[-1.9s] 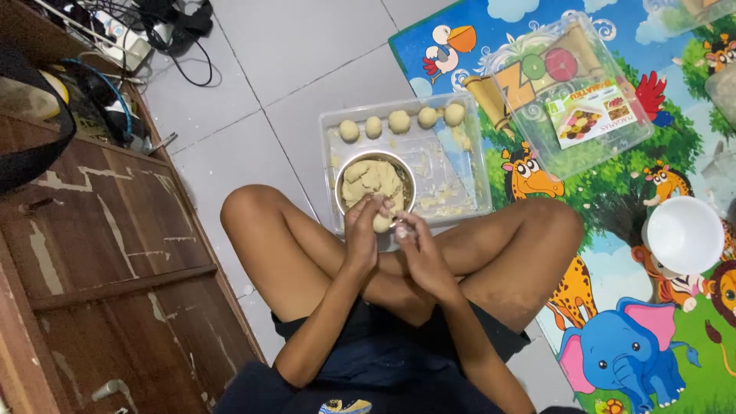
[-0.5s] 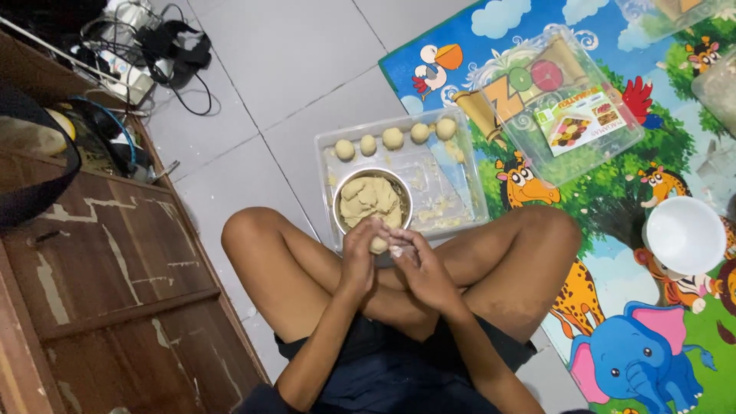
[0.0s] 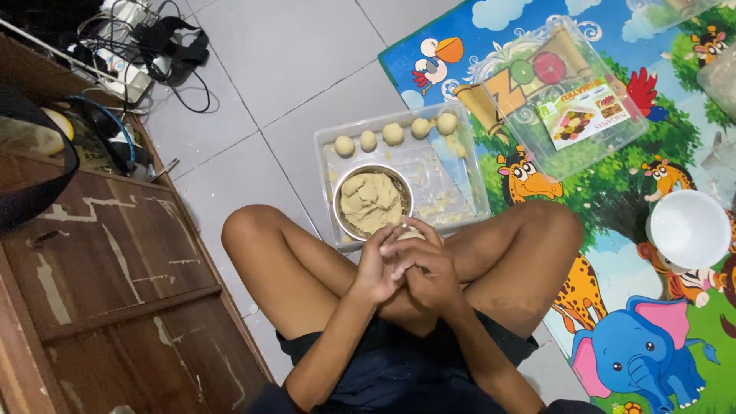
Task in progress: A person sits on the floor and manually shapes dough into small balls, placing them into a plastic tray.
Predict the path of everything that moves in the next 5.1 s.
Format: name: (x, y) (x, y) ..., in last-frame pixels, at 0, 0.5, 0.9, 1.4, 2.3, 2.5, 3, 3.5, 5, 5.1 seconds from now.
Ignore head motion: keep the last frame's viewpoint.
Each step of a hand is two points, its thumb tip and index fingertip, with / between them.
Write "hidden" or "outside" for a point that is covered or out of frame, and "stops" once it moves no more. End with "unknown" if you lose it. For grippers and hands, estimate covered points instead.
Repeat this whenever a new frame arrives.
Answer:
pale yellow dough ball: (411, 239) (414, 245) (393, 249) (396, 240) (386, 249) (407, 258) (386, 241) (395, 235) (387, 247) (382, 244)
left hand: (393, 223)/(409, 225) (386, 228)/(378, 212) (389, 226)/(395, 232) (377, 222)/(399, 229) (383, 226)/(391, 234) (407, 243)/(413, 232) (381, 223)/(391, 224) (370, 214)/(392, 216) (386, 223)/(405, 233) (384, 226)/(386, 229)
right hand: (398, 252)/(393, 278) (419, 232)/(414, 229) (417, 249)/(415, 225) (392, 264)/(385, 271) (403, 257)/(405, 247) (418, 241)/(399, 237) (398, 248)/(396, 235) (404, 245)/(394, 234) (380, 267)/(385, 259) (401, 245)/(402, 229)

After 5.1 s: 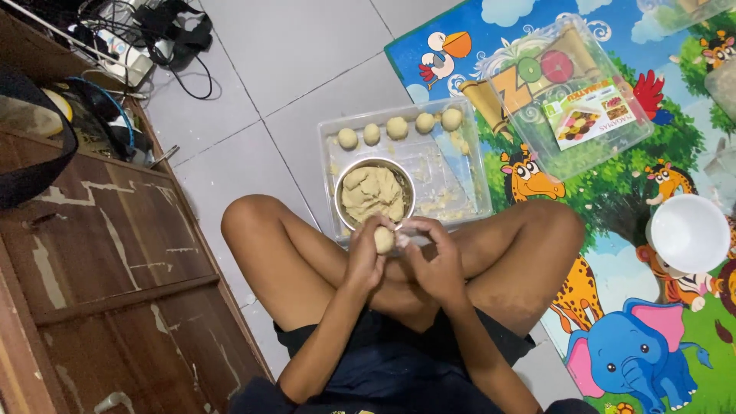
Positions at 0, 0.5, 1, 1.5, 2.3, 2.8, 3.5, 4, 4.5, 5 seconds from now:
pale yellow dough ball: (383, 239) (392, 232) (404, 258) (393, 244) (405, 260) (384, 232) (387, 247) (395, 237) (398, 248) (380, 232)
left hand: (386, 221)/(387, 224) (378, 215)/(396, 214) (384, 216)/(391, 215) (388, 214)/(401, 227) (396, 217)/(406, 223) (379, 210)/(386, 229) (390, 222)/(395, 234) (365, 207)/(401, 219) (389, 213)/(398, 228) (380, 204)/(387, 213)
right hand: (404, 240)/(405, 224) (387, 253)/(383, 255) (413, 233)/(390, 240) (412, 235)/(397, 226) (409, 233)/(394, 241) (408, 236)/(405, 215) (408, 243)/(400, 229) (401, 260)/(385, 247) (422, 231)/(391, 234) (406, 239)/(395, 229)

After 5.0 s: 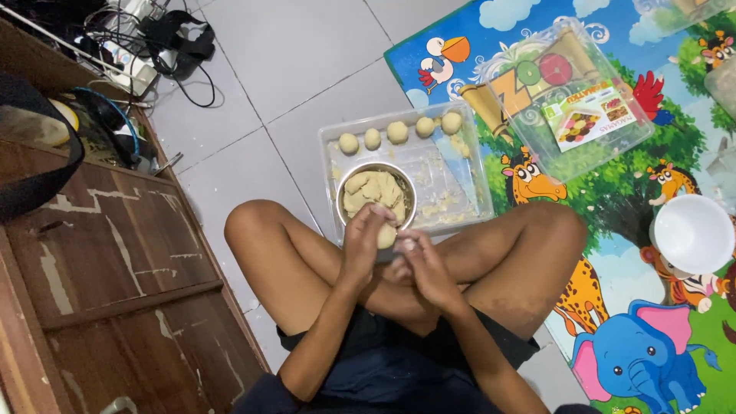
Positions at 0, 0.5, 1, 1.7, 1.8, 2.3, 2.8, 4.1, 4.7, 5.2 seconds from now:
pale yellow dough ball: (384, 236) (402, 208) (395, 218) (385, 221) (381, 225) (407, 244) (398, 249) hidden (382, 237) (381, 245)
left hand: (383, 208)/(391, 217) (404, 191)/(400, 186) (371, 188)/(389, 198) (377, 197)/(400, 202) (379, 201)/(386, 208) (369, 196)/(385, 198) (394, 211)/(397, 226) (398, 221)/(404, 223) (379, 210)/(386, 218) (376, 212)/(398, 222)
right hand: (410, 243)/(398, 233) (395, 235)/(394, 236) (398, 241)/(392, 243) (401, 245)/(397, 251) (412, 236)/(407, 240) (397, 256)/(389, 231) (411, 232)/(379, 244) (416, 235)/(402, 228) (405, 249)/(394, 236) (389, 267)/(378, 268)

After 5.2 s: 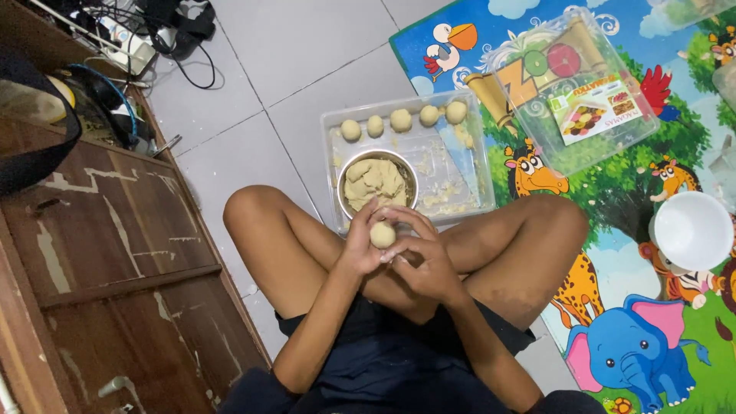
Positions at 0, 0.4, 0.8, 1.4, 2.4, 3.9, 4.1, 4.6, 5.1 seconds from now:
pale yellow dough ball: (382, 235) (406, 240) (380, 220) (391, 226) (393, 219) (391, 232) (412, 236) (394, 236) (380, 218)
left hand: (377, 201)/(398, 211) (418, 220)/(419, 217) (378, 194)/(383, 207) (394, 208)/(403, 212) (395, 201)/(401, 206) (386, 203)/(396, 209) (396, 211)/(400, 201) (391, 202)/(397, 206) (376, 203)/(395, 209)
right hand: (390, 256)/(379, 257) (416, 223)/(403, 241) (399, 233)/(396, 215) (395, 238)/(391, 226) (420, 230)/(419, 216) (422, 223)/(398, 227) (417, 218)/(399, 237) (418, 223)/(406, 215) (403, 245)/(390, 236)

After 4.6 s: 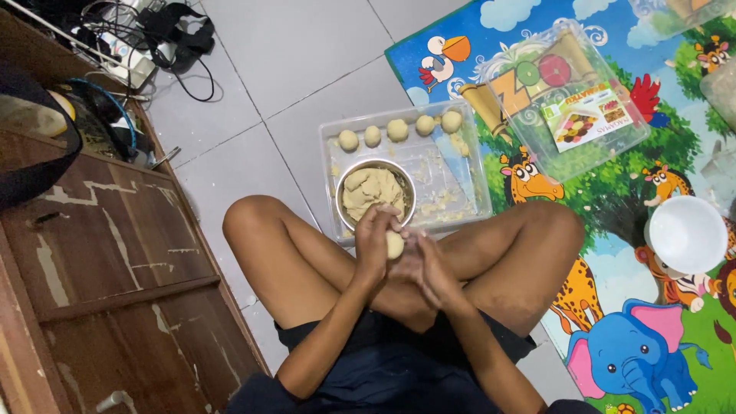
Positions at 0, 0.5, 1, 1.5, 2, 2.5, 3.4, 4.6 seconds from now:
pale yellow dough ball: (392, 244) (377, 227) (403, 247) (381, 242) (384, 242) (399, 242) (385, 237) (381, 232)
left hand: (388, 210)/(395, 214) (373, 212)/(393, 217) (378, 214)/(386, 216) (373, 210)/(383, 233) (384, 217)/(397, 233) (365, 211)/(389, 214) (387, 218)/(386, 227) (381, 208)/(397, 218)
right hand: (416, 230)/(403, 224) (401, 253)/(388, 244) (409, 234)/(399, 233) (408, 237)/(392, 232) (396, 251)/(388, 252) (391, 262)/(376, 243) (376, 263)/(371, 255) (393, 264)/(375, 263)

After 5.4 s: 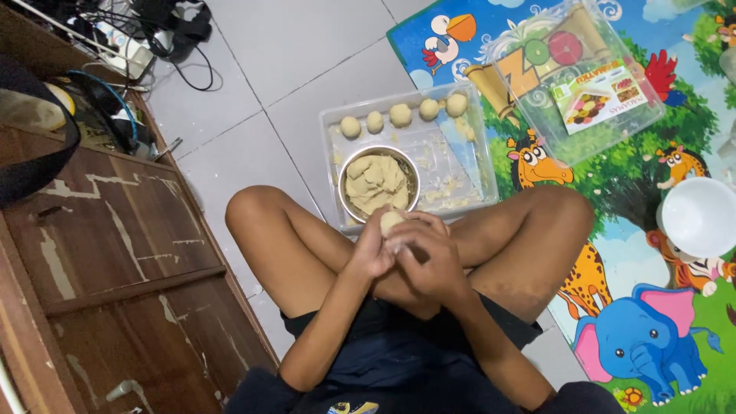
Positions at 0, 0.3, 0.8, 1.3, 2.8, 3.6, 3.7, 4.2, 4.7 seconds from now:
pale yellow dough ball: (392, 224) (405, 245) (388, 225) (393, 237) (407, 211) (412, 207) (404, 202) (390, 204) (370, 208)
left hand: (390, 206)/(404, 216) (401, 209)/(403, 217) (391, 206)/(397, 208) (392, 219)/(406, 227) (392, 194)/(395, 186) (393, 188)/(406, 193) (395, 188)/(407, 198) (394, 195)/(398, 181) (375, 216)/(369, 194)
right hand: (399, 246)/(391, 246) (426, 219)/(399, 231) (404, 231)/(405, 209) (389, 261)/(380, 241) (412, 198)/(405, 199) (405, 208)/(398, 199) (406, 212)/(398, 215) (412, 195)/(398, 202) (412, 199)/(407, 196)

